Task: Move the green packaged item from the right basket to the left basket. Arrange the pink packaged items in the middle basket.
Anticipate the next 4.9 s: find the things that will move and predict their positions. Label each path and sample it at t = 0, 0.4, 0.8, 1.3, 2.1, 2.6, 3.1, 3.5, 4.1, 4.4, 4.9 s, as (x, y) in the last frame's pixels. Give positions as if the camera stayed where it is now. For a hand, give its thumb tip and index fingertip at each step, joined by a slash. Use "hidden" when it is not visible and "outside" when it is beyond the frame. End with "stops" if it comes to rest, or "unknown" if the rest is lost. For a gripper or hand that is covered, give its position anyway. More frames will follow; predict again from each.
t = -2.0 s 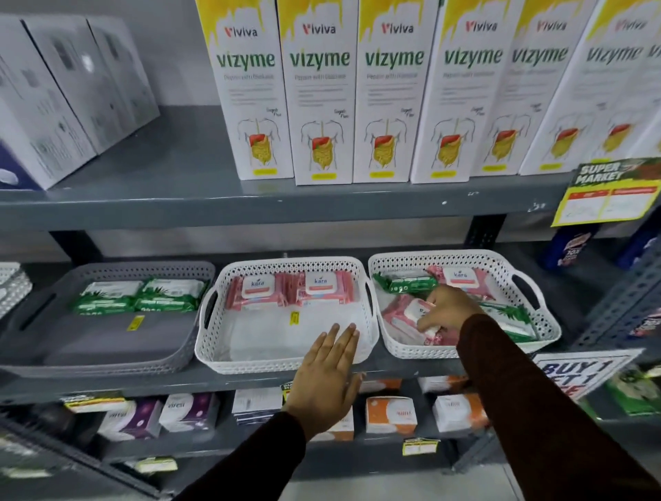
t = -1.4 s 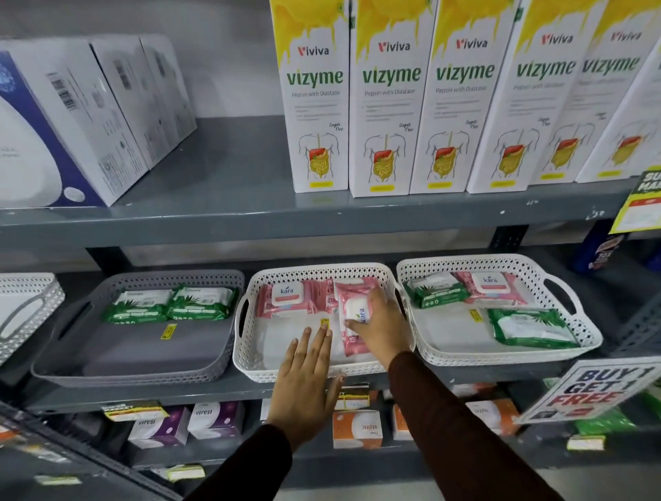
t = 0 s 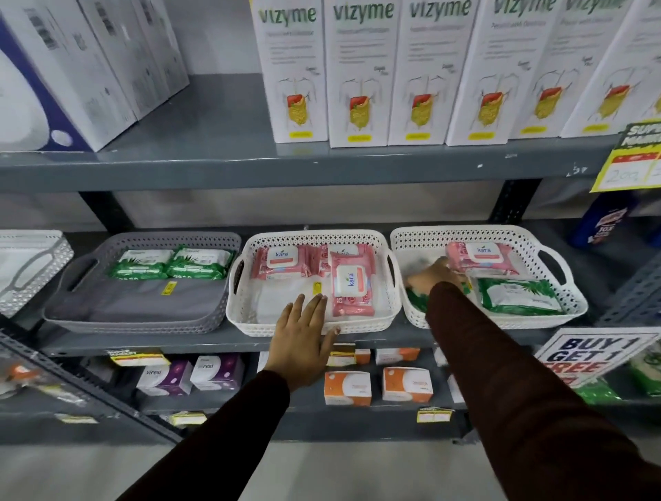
green wipes pack: (426, 292) (422, 241) (186, 273) (175, 275) (186, 279) stops
green wipes pack: (519, 296) (519, 296) (519, 296) (519, 296) (506, 299) (431, 297) (347, 242) (140, 271) (137, 281) stops
left hand: (336, 328)/(323, 296) (203, 314)/(184, 287) (132, 308)/(126, 283) (157, 298)/(142, 275) (355, 297)/(333, 266) (345, 300)/(325, 270) (216, 300)/(195, 271) (91, 306)/(81, 295) (208, 288)/(199, 264) (315, 294)/(303, 267) (358, 295)/(339, 263)
right hand: (407, 282)/(443, 266) (402, 245)/(438, 234) (158, 285)/(176, 258) (175, 270)/(185, 260) (466, 293)/(491, 282) (426, 305)/(441, 282) (320, 250)/(348, 235) (119, 280)/(142, 261) (245, 258)/(248, 252) (381, 252)/(386, 242) (455, 258)/(467, 247)

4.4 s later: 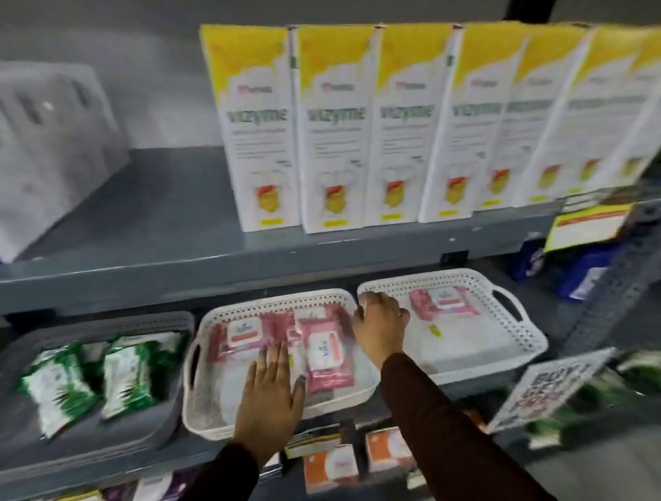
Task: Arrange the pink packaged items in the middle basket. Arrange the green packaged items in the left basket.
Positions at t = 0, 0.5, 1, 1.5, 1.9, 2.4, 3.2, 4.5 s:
green wipes pack: (58, 388) (58, 388) (58, 388) (58, 388) (58, 388) (58, 388) (58, 388) (71, 380)
pink Kara wipes pack: (444, 302) (447, 303) (420, 324) (251, 360) (248, 364) (248, 362) (246, 360) (256, 373)
left hand: (300, 378)/(280, 344) (344, 368)/(319, 333) (334, 374)/(306, 341) (240, 403)/(219, 371) (238, 395)/(222, 358) (270, 363)/(272, 345) (259, 363)/(263, 337) (74, 379)/(13, 393)
right hand: (360, 314)/(362, 303) (427, 307)/(435, 294) (407, 321)/(416, 313) (241, 364)/(251, 338) (281, 349)/(288, 332) (311, 353)/(326, 338) (315, 381)/(305, 345) (136, 389)/(110, 360)

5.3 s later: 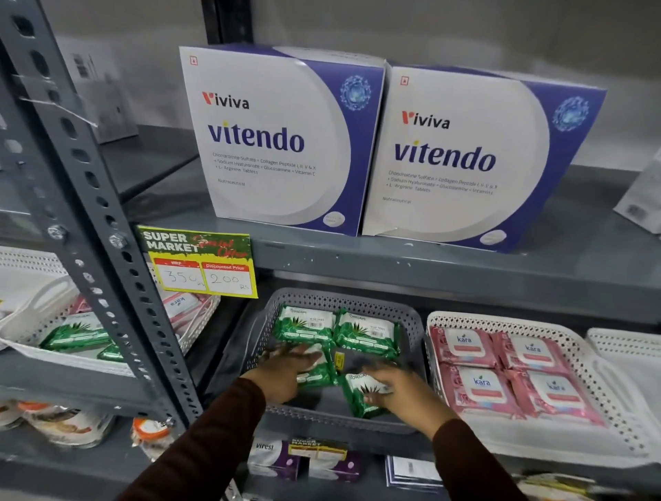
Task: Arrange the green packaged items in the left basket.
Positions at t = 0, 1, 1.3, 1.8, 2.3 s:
green wipes pack: (371, 390) (361, 364) (359, 364) (363, 368) (363, 368)
green wipes pack: (309, 368) (306, 359) (310, 358) (298, 359) (298, 359)
left hand: (281, 382)/(322, 347) (320, 331)/(316, 306) (319, 333)/(318, 310) (491, 397)/(486, 386) (500, 399)/(497, 393)
right hand: (365, 399)/(362, 364) (347, 334)/(355, 311) (347, 334)/(354, 313) (526, 380)/(520, 355) (555, 416)/(545, 384)

